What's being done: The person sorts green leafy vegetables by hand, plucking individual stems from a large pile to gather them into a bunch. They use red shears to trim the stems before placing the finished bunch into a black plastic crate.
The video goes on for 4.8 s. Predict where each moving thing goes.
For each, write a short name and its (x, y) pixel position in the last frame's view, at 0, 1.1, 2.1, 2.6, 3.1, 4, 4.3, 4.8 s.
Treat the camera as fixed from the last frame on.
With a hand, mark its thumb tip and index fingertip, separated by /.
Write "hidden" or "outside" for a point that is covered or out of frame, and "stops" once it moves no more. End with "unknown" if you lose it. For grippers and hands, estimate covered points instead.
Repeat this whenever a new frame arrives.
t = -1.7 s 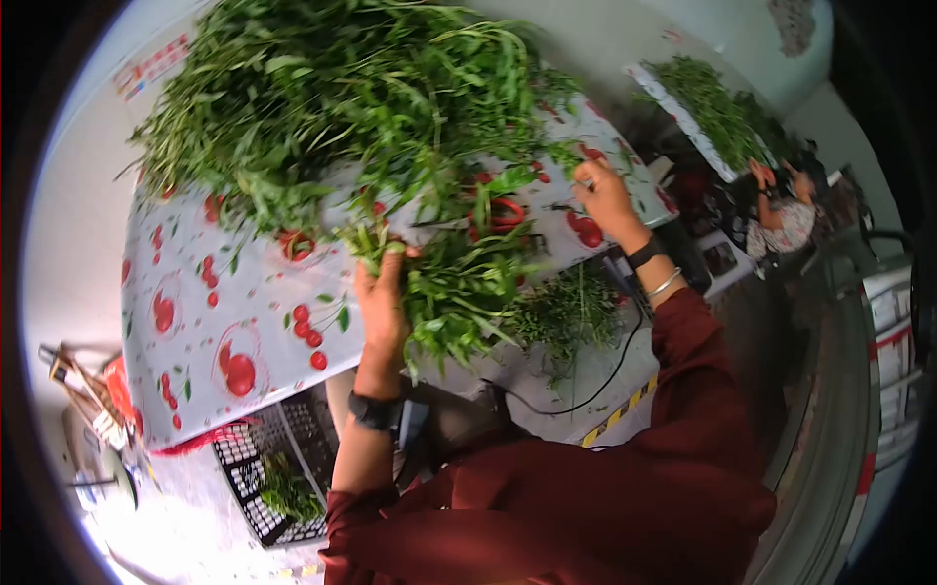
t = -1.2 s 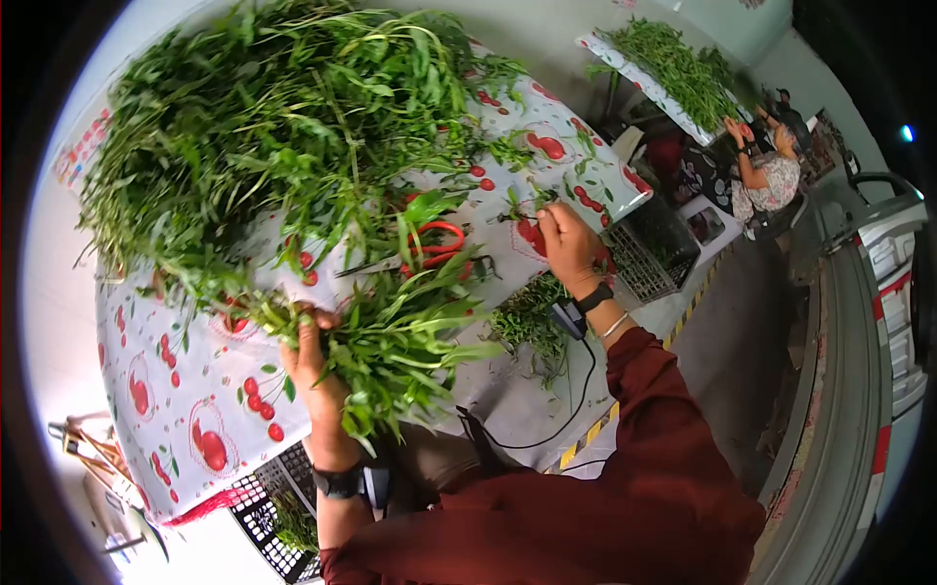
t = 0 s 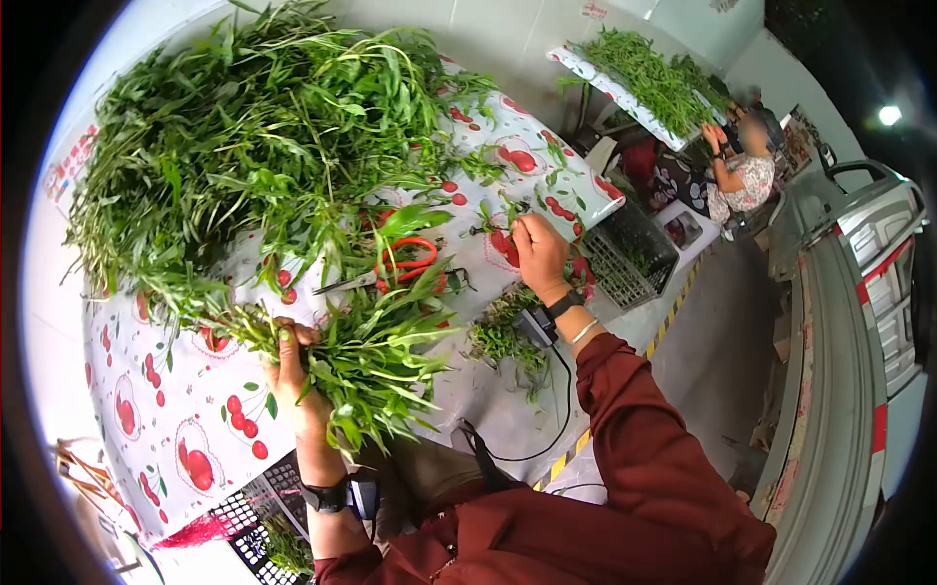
bunch of leafy greens: (356, 361) (354, 363) (352, 362) (348, 362) (344, 360) (336, 371) (339, 369) (340, 377)
leafy green stem: hidden hidden (436, 184) (445, 177) (350, 218) (377, 332) (342, 321) hidden
right hand: (517, 225)/(521, 226) (513, 178)/(508, 163) (478, 184)/(483, 179) (477, 164)/(477, 162) (407, 243)/(403, 239) (390, 330)/(378, 324) (350, 298)/(340, 293) (260, 328)/(258, 317)

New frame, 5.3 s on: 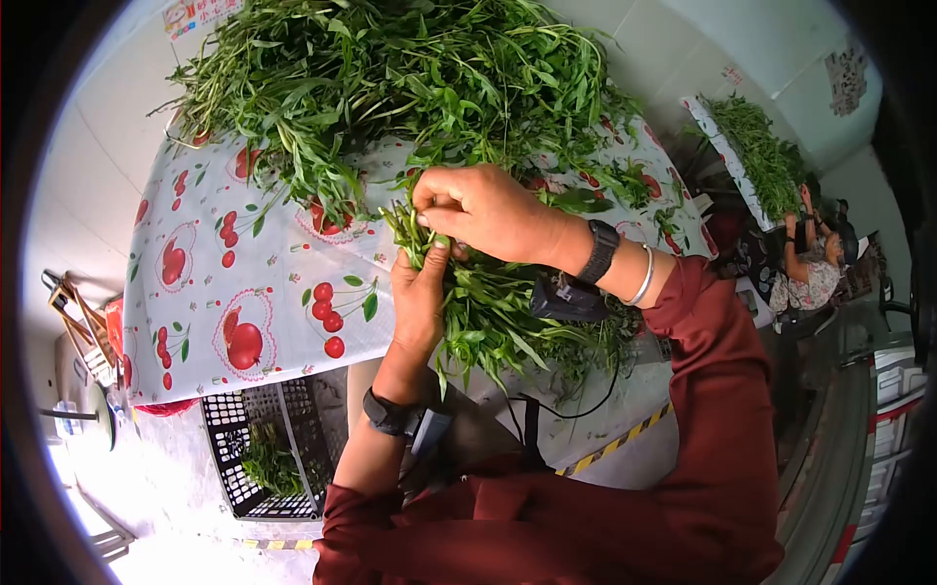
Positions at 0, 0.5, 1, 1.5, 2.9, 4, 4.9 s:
long thick leafy stem: hidden hidden (559, 129) (652, 146) (522, 141) (500, 186) (470, 210)
right hand: (431, 213)/(433, 205) (560, 115)/(558, 99) (571, 129)/(570, 119) (652, 169)/(647, 174) (528, 132)/(512, 141) (522, 157)/(506, 170) (493, 217)/(489, 209)

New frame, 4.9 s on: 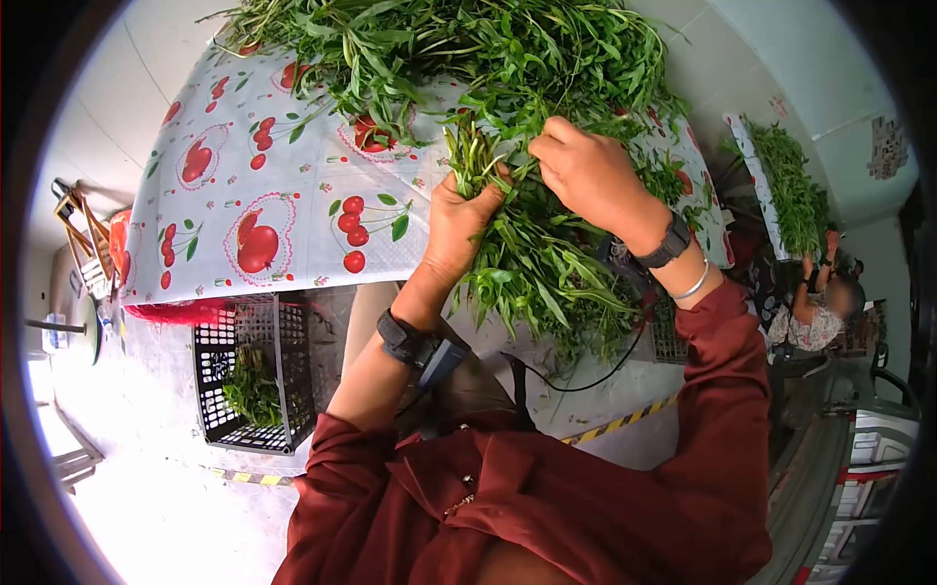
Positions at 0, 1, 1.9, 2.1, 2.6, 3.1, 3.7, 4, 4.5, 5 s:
red-handled shears: (584, 191) (584, 191) (665, 220) (696, 225) (649, 207) (613, 189) (636, 171) (691, 189) (644, 225) (643, 226)
long thick leafy stem: (524, 151) (549, 143) (536, 137) (535, 139) (532, 145) (527, 147) (538, 146) (546, 141) (542, 139) (543, 149)
right hand: (546, 162)/(543, 153) (633, 201)/(631, 187) (680, 230)/(691, 224) (695, 234)/(706, 233) (657, 220)/(668, 186) (628, 200)/(643, 170) (639, 179)/(649, 162) (690, 185)/(696, 178) (649, 217)/(654, 213) (567, 150)/(565, 137)

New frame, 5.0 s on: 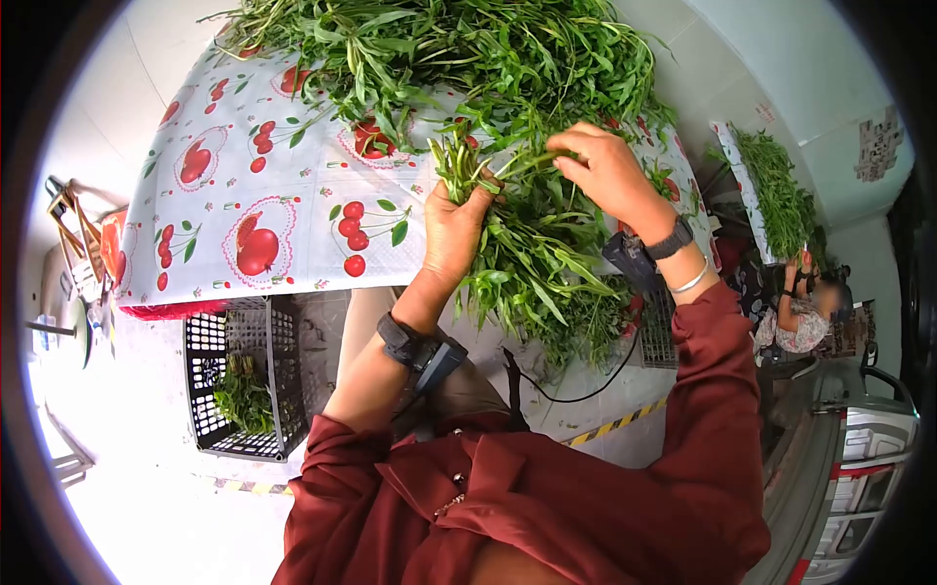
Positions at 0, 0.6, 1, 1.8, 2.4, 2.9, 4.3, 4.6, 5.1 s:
long thick leafy stem: (539, 158) (670, 125) (667, 108) (588, 105) (538, 103) (537, 116) (502, 156) stops
right hand: (561, 159)/(560, 146) (675, 116)/(678, 97) (686, 116)/(675, 106) (582, 113)/(571, 125) (518, 123)/(507, 140) (537, 155)/(533, 163) (516, 153)/(516, 149) stops

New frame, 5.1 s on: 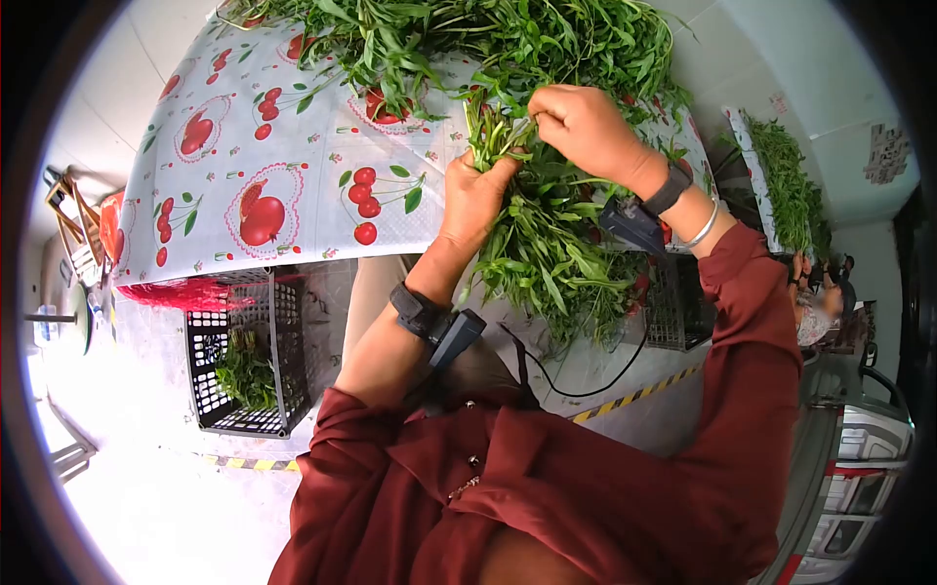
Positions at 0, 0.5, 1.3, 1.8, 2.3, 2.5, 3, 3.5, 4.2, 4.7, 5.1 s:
thin leafy stem: hidden hidden (598, 142) (547, 171) (560, 184) hidden hidden hidden hidden hidden hidden
right hand: (545, 121)/(542, 116) (547, 123)/(544, 118) (587, 78)/(580, 79) (515, 115)/(505, 118) (527, 130)/(518, 113) (535, 166)/(530, 132) (546, 169)/(546, 152) (637, 183)/(632, 176) (575, 152)/(569, 145) (587, 135)/(583, 122) (518, 147)/(502, 116)

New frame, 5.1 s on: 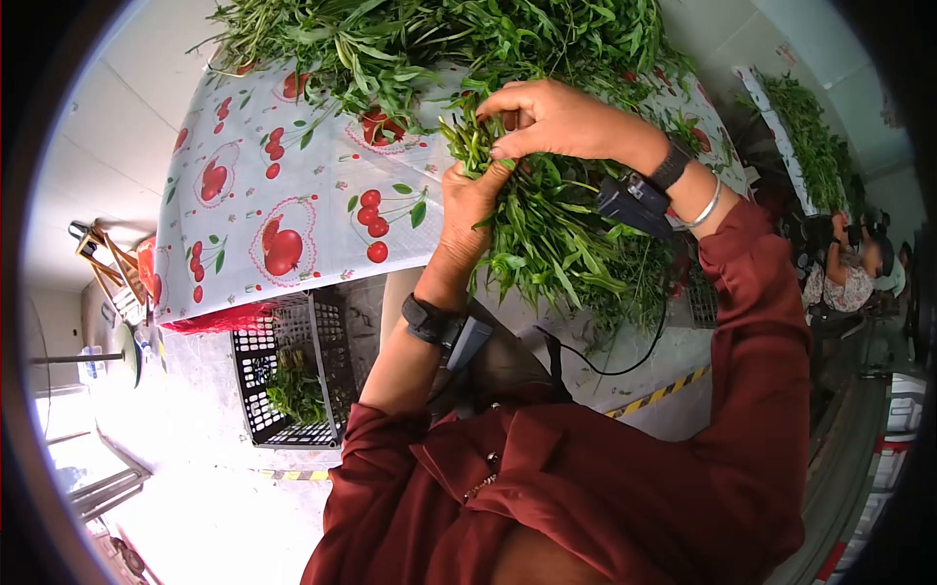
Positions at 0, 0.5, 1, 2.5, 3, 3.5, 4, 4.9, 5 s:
bunch of leafy greens: (537, 219) (540, 219) (541, 220) (451, 166) (480, 185) (480, 186) (481, 184) (488, 184) (493, 181)
left hand: (510, 156)/(513, 152) (514, 155)/(519, 153) (524, 157)/(528, 152) (404, 180)/(391, 146) (417, 166)/(416, 150) (406, 135)/(424, 139) (405, 137)/(432, 144) (415, 135)/(434, 144) (420, 136)/(437, 146)
right hand: (500, 148)/(482, 120) (504, 147)/(490, 129) (499, 137)/(495, 123) (651, 204)/(648, 194) (650, 205)/(651, 191) (640, 180)/(646, 175) (664, 147)/(670, 140) (655, 45)/(651, 40) (636, 25)/(629, 20)

